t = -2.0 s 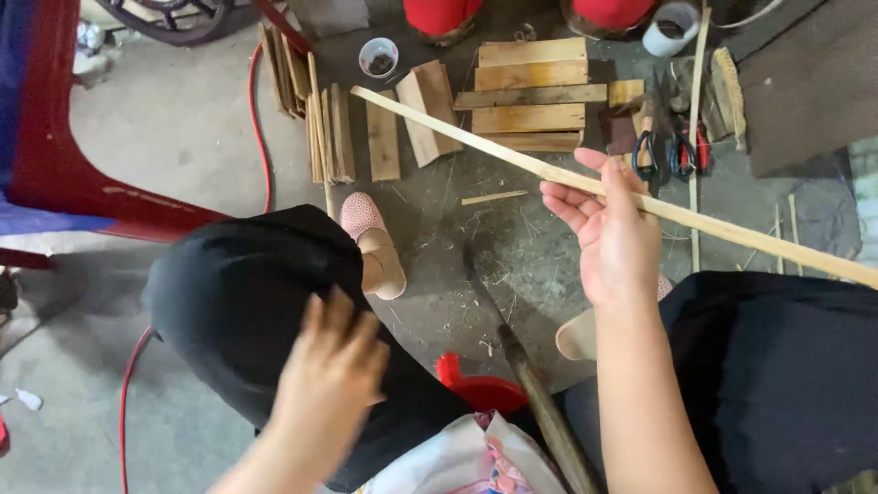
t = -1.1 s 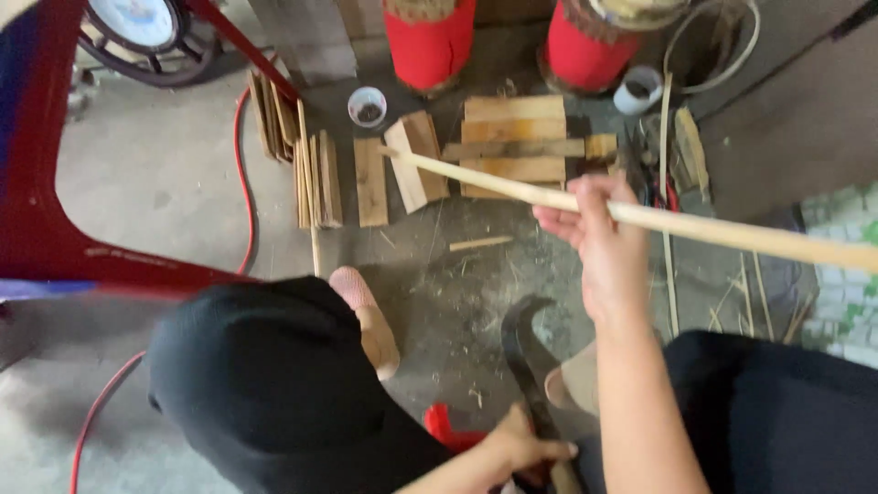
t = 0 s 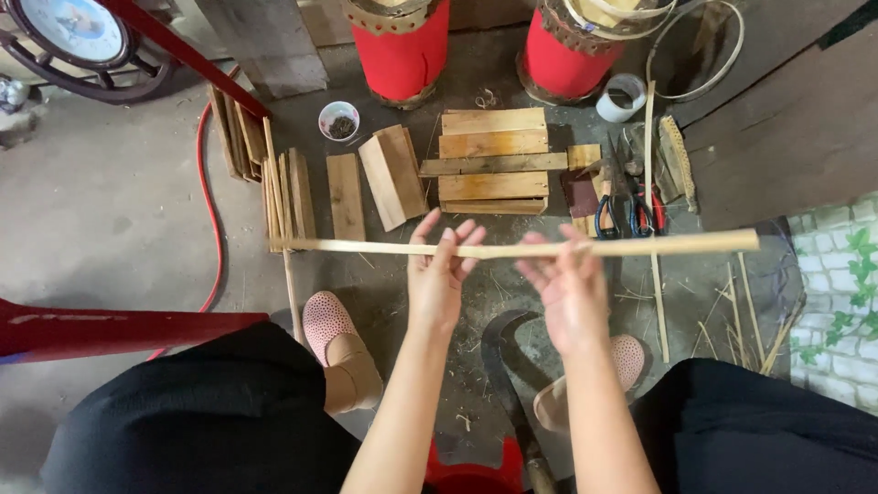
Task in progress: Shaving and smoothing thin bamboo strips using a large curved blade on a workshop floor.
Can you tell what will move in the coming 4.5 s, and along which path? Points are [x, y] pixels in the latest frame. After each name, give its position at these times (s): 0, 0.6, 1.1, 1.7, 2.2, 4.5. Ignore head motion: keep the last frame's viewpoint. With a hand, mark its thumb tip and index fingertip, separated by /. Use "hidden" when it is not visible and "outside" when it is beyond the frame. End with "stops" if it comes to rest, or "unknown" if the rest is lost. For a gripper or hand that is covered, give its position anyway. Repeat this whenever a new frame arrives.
long thin bamboo strip: [508, 251] [517, 259] [529, 284] [519, 302] [583, 270] [380, 227]
large curved blade with wooden handle: [524, 432] [524, 432] [524, 432] [524, 432] [524, 432] [810, 435]
left hand: [448, 233]/[436, 212] [424, 242]/[422, 228] [350, 251]/[318, 238] [221, 272]/[113, 273] [382, 248]/[349, 255] outside
right hand: [566, 240]/[565, 226] [649, 239]/[658, 210] [664, 264]/[715, 231] [785, 258]/[837, 248] [829, 267]/[821, 244] [766, 337]/[813, 289]

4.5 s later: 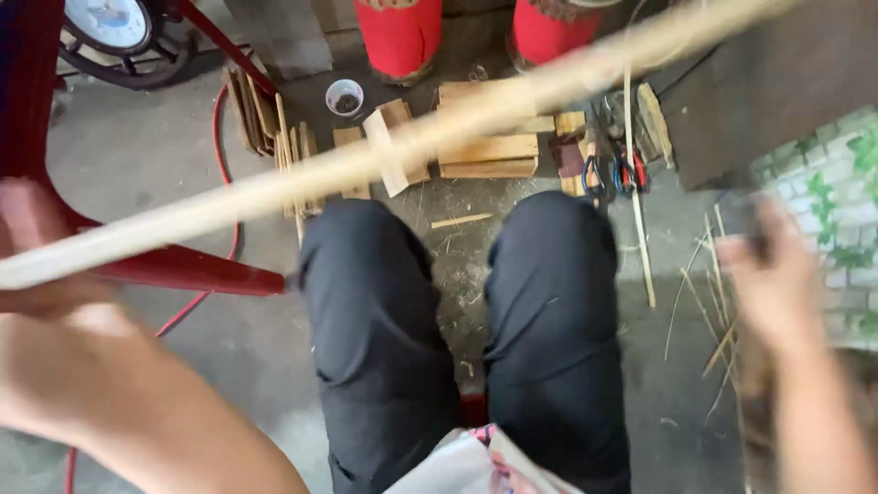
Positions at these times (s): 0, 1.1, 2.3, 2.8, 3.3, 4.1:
long thin bamboo strip: [398, 144] [443, 383] [437, 337] [269, 114] [360, 142] [384, 162]
large curved blade with wooden handle: [752, 295] [485, 183] [485, 183] [485, 183] [491, 192] [550, 172]
left hand: outside [265, 362]/[218, 365] [223, 317]/[218, 321] [124, 85]/[102, 64] [340, 138]/[337, 94] [396, 178]/[387, 146]
right hand: [723, 247]/[757, 203] [657, 347]/[625, 335] [685, 272]/[671, 266] [595, 267]/[593, 272] [599, 255]/[602, 246] [615, 280]/[582, 230]

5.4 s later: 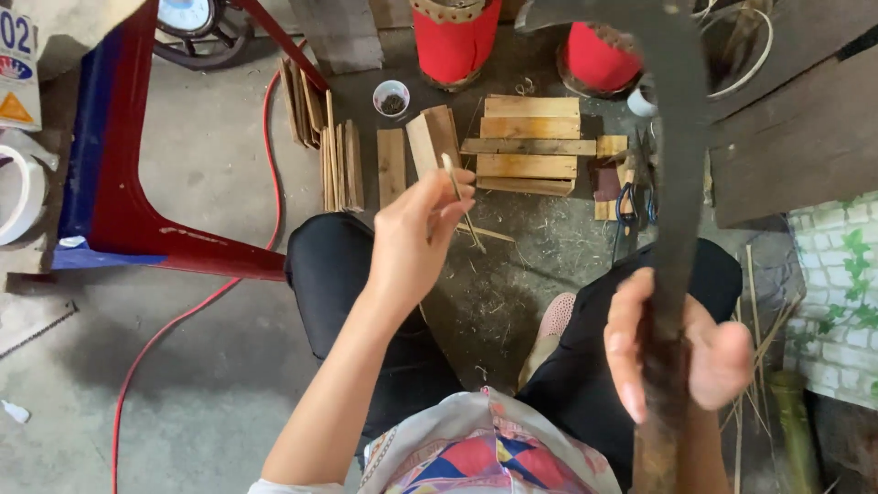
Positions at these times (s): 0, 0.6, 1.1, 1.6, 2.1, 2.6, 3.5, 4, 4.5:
long thin bamboo strip: [460, 203] [475, 221] [484, 214] [426, 214] [457, 202] [575, 241] [575, 249] [538, 189] [546, 217]
large curved blade with wooden handle: [667, 322] [554, 322] [554, 328] [584, 325] [545, 315] [544, 310] [538, 315] [549, 307] [507, 315]
left hand: [460, 206]/[462, 183] [478, 236]/[481, 206] [486, 236]/[486, 207] [409, 204]/[414, 181] [287, 252]/[285, 241] [352, 269]/[357, 258] [450, 279]/[439, 256] [412, 322]/[419, 338] [409, 327]/[409, 298]
right hand: [727, 338]/[617, 272] [540, 354]/[537, 268] [540, 356]/[532, 289] [609, 300]/[527, 277] [569, 286]/[498, 262] [570, 271]/[520, 235] [549, 282]/[503, 253] [569, 281]/[521, 252] [525, 287]/[481, 265]

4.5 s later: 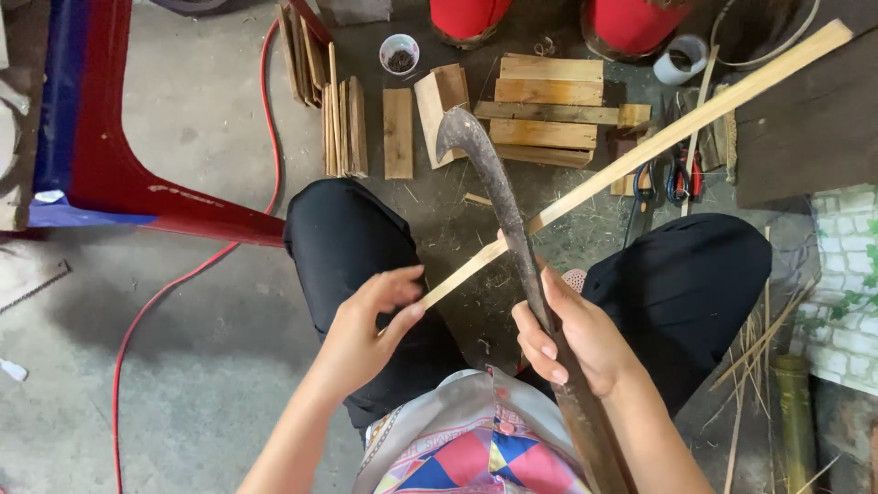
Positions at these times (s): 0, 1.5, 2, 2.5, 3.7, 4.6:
long thin bamboo strip: [576, 196] [572, 211] [565, 212] [534, 222] [459, 234] [433, 197]
large curved blade with wooden handle: [539, 305] [552, 301] [550, 298] [540, 318] [533, 330] [546, 351]
left hand: [422, 307]/[422, 276] [262, 267]/[229, 261] [272, 247]/[288, 246] [468, 276]/[481, 286] [424, 274]/[424, 279] [404, 224]/[406, 215]
right hand: [550, 272]/[504, 246] [565, 274]/[520, 241] [560, 274]/[517, 243] [548, 293]/[505, 263] [512, 347]/[494, 288] [538, 388]/[533, 345]

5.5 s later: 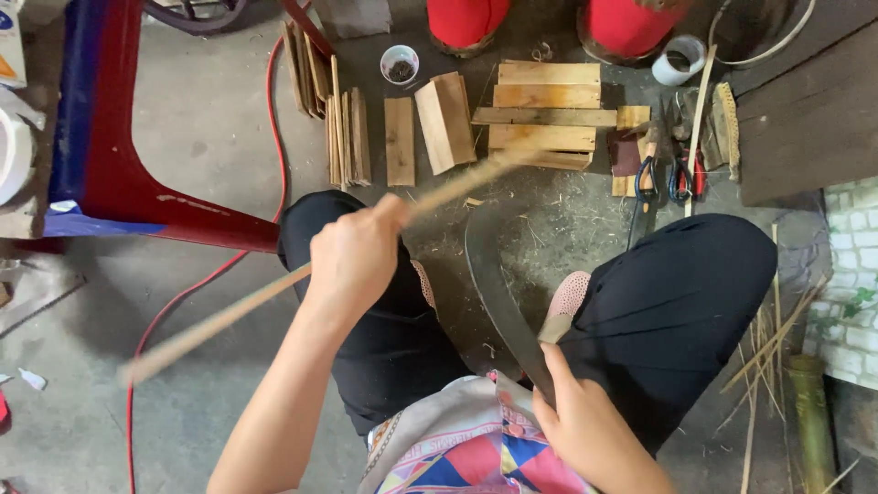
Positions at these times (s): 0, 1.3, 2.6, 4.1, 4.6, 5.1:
long thin bamboo strip: [359, 240] [494, 258] [415, 265] [503, 269] [485, 276] [432, 266]
large curved blade with wooden handle: [535, 368] [488, 356] [605, 243] [485, 380] [509, 346] [723, 179]
left hand: [386, 227]/[390, 222] [431, 316]/[448, 318] [379, 304]/[399, 307] [417, 336]/[428, 343] [412, 342]/[424, 352] [376, 327]/[400, 317]
right hand: [538, 403]/[544, 348] [473, 371]/[479, 353] [591, 280]/[612, 295] [480, 402]/[499, 371] [511, 384]/[543, 346] [700, 190]/[706, 227]

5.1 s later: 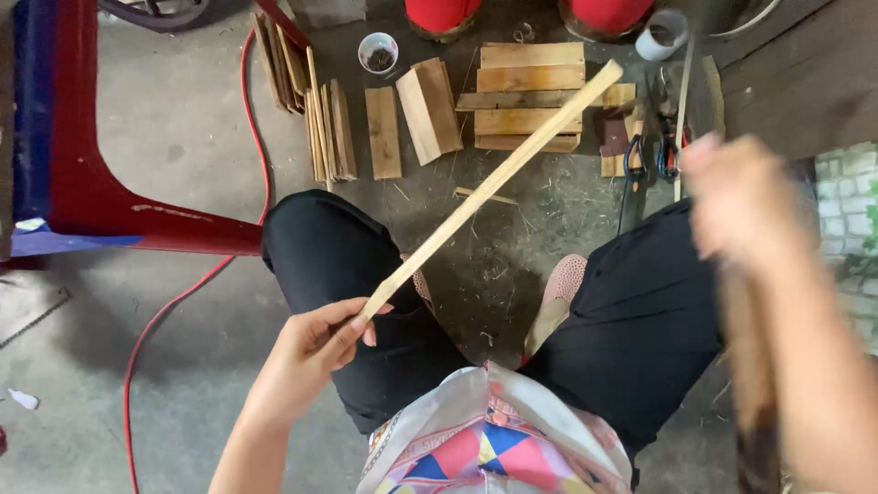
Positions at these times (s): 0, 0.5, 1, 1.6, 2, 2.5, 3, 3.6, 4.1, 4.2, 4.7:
long thin bamboo strip: [418, 257] [427, 228] [450, 240] [451, 272] [414, 288] [418, 273] [417, 280] [434, 273] [440, 274] [420, 302] [414, 270]
large curved blade with wooden handle: [713, 151] [664, 237] [490, 348] [488, 359] [511, 295] [489, 341] [492, 321] [484, 349] [490, 342] [520, 295] [517, 309]
left hand: [364, 323]/[388, 311] [394, 300]/[390, 282] [400, 304]/[415, 306] [397, 325]/[394, 348] [378, 323]/[399, 317] [372, 321]/[394, 316] [379, 314]/[399, 310] [388, 321]/[399, 325] [388, 331]/[404, 323] [389, 336]/[405, 325] [381, 312]/[394, 289]
right hand: [690, 164]/[697, 201] [656, 261]/[651, 266] [486, 371]/[503, 334] [488, 380]/[509, 344] [523, 320]/[542, 301] [502, 344]/[524, 326] [496, 344]/[516, 313] [484, 367]/[508, 340] [492, 357]/[520, 326] [525, 314]/[549, 303] [523, 332]/[539, 305]

